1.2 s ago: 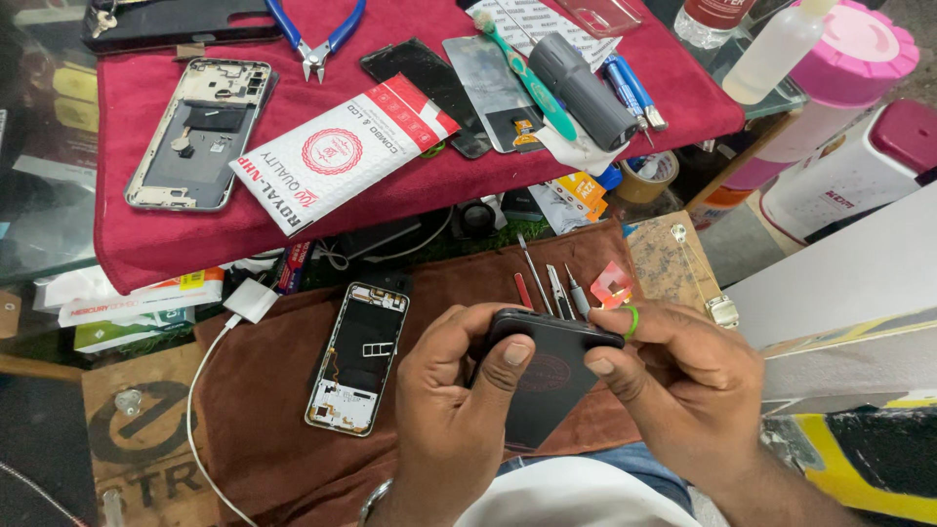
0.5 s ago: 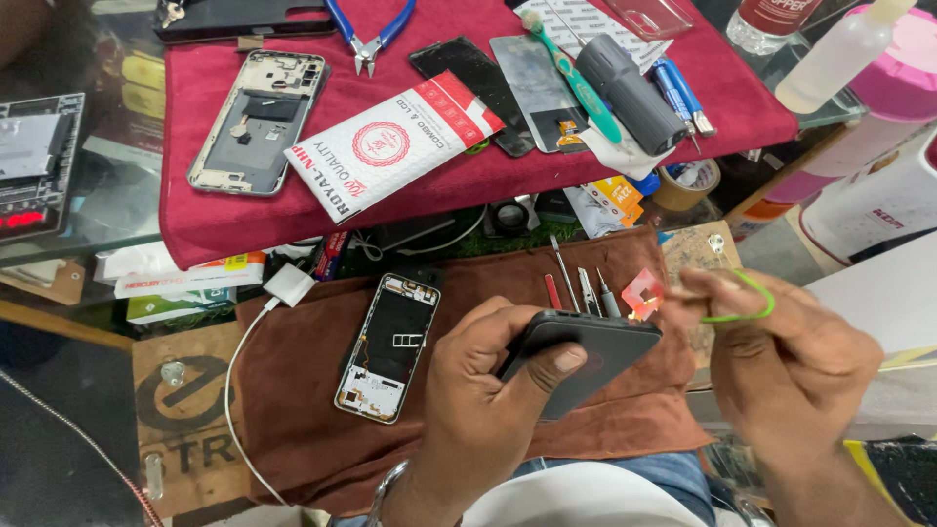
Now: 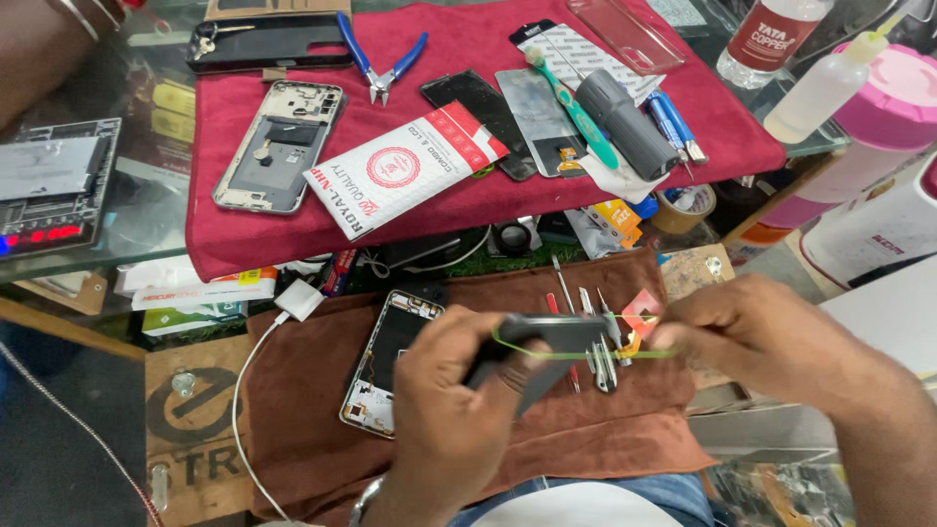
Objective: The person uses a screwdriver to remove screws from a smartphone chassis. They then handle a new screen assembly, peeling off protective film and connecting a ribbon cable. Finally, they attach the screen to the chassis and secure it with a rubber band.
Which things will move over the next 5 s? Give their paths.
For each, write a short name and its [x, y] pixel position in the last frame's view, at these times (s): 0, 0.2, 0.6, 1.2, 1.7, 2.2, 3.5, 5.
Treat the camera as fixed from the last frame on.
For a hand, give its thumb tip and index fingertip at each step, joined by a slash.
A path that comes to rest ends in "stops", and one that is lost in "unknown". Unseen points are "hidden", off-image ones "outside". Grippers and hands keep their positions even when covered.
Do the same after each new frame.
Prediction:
black smartphone with new screen: [539, 360] [486, 349] [564, 342] [604, 395] [614, 429] [527, 393] [556, 360] [499, 300]
green rubber band: [583, 354] [591, 305] [618, 301] [630, 380] [596, 388] [541, 330] [557, 307] [548, 374]
left hand: [540, 347]/[525, 330] [471, 293]/[479, 290] [551, 334]/[544, 333] [607, 403]/[601, 378] [609, 441]/[610, 423] [524, 339]/[537, 334] [545, 325]/[525, 322] [449, 313]/[512, 266]
right hand: [657, 351]/[666, 346] [782, 306]/[763, 342] [844, 246]/[698, 216] [621, 470]/[593, 322] [610, 361]/[547, 335] [656, 354]/[614, 285] [514, 421]/[579, 298] [530, 410]/[554, 302]

